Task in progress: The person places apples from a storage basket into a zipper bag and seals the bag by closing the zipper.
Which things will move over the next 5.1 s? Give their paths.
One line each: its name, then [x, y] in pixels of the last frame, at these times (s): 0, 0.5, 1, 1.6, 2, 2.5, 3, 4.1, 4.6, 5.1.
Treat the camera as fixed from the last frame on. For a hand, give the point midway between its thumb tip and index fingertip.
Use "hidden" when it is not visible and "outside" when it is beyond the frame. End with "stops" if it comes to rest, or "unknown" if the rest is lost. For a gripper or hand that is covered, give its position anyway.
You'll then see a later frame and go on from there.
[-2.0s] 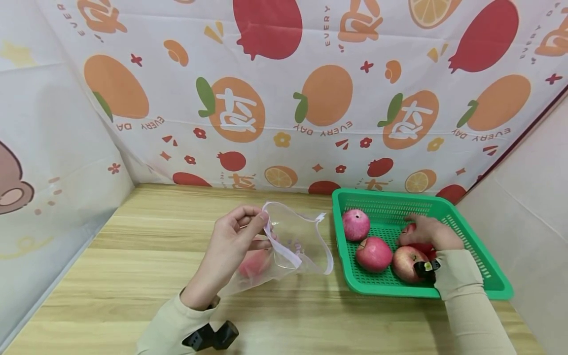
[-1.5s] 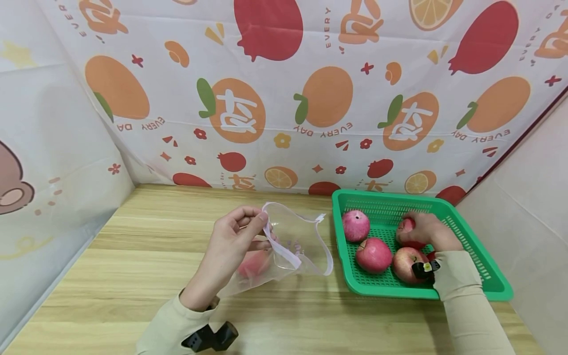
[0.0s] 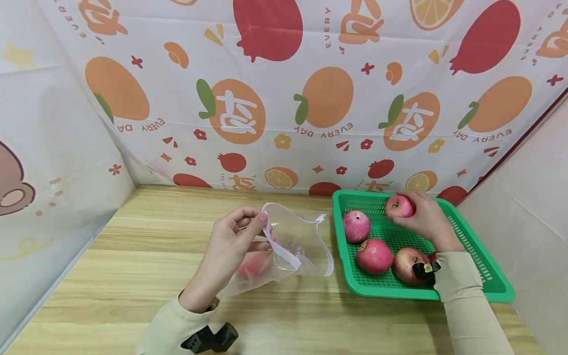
red apple: [400, 208] [400, 203] [401, 197] [402, 191] [396, 184] [389, 182] [383, 182] [393, 188] [384, 191] [374, 197]
right hand: [380, 204] [380, 199] [381, 193] [381, 190] [378, 184] [371, 182] [366, 182] [377, 188] [367, 192] [357, 201]

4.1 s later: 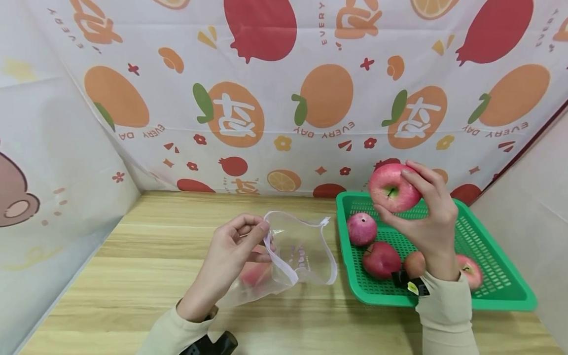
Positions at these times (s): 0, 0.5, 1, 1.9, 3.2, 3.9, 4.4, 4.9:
clear zipper bag: [282, 258] [280, 258] [281, 258] [278, 261] [278, 262] [274, 261] [266, 256] [266, 256]
red apple: [394, 188] [384, 192] [373, 198] [339, 227] [309, 254] [265, 251] [255, 250] [255, 250]
left hand: [254, 227] [252, 226] [253, 227] [253, 229] [255, 231] [245, 224] [235, 217] [236, 217]
right hand: [378, 189] [367, 193] [356, 203] [319, 233] [302, 251] [333, 225] [355, 221] [358, 236]

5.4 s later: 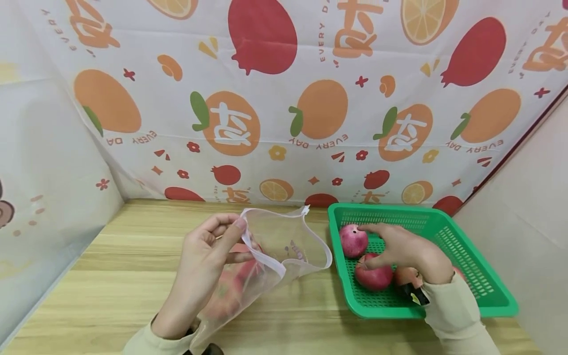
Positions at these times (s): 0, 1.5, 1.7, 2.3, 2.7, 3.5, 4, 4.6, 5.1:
red apple: [374, 272] [376, 274] [376, 273] [377, 272] [378, 271] [376, 247] [374, 234] [368, 224] [366, 214]
right hand: [345, 248] [352, 280] [354, 279] [352, 272] [354, 275] [356, 255] [353, 238] [346, 227] [344, 218]

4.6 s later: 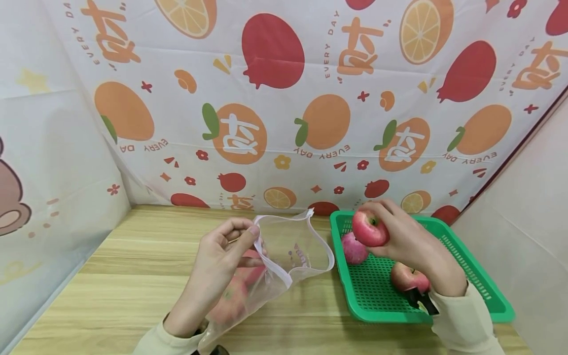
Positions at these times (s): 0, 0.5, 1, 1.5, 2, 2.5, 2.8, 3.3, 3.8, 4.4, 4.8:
red apple: [250, 267] [250, 268] [250, 269] [251, 269] [253, 268] [256, 266] [261, 263] stops
red apple: [371, 228] [369, 218] [364, 210] [355, 209] [358, 212] [357, 216] [358, 217] [349, 223] [334, 231] [321, 237] [322, 235]
right hand: [349, 231] [347, 223] [344, 216] [333, 212] [339, 215] [341, 222] [343, 222] [332, 229] [315, 237] [299, 246] [302, 242]

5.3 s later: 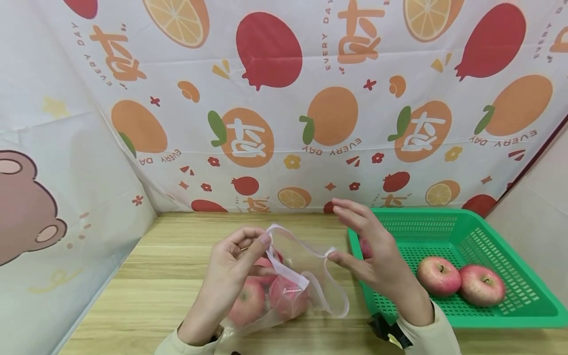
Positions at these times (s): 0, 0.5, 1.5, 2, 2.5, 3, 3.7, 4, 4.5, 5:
red-yellow apple: [481, 285] [481, 285] [481, 285] [481, 285] [481, 285] [481, 285] [481, 285] [481, 285] [473, 283] [463, 285]
red-yellow apple with stem: [438, 276] [438, 276] [438, 276] [438, 276] [438, 276] [438, 276] [438, 276] [438, 276] [438, 276] [425, 273]
right hand: [317, 234] [334, 225] [377, 206] [400, 208] [414, 214] [422, 227] [427, 254] [433, 269] [442, 283] [436, 282]

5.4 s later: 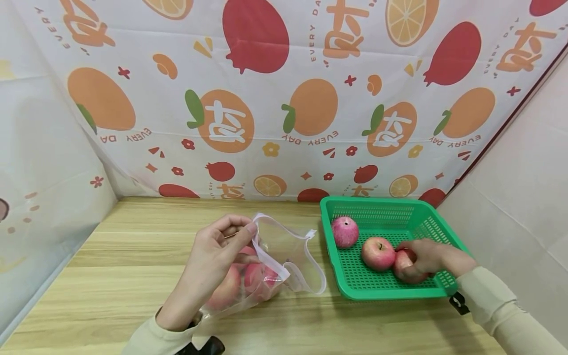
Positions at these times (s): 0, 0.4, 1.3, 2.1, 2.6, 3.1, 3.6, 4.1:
red-yellow apple: [411, 265] [405, 264] [386, 266] [368, 239] [361, 225] [357, 218] [360, 209] [378, 212]
red-yellow apple with stem: [378, 253] [372, 252] [365, 252] [370, 248] stops
left hand: [242, 229] [241, 228] [241, 229] [240, 229] [240, 229] [240, 229] [244, 231] [255, 238]
right hand: [387, 264] [383, 263] [362, 265] [348, 242] [342, 229] [339, 222] [337, 216] [341, 215]

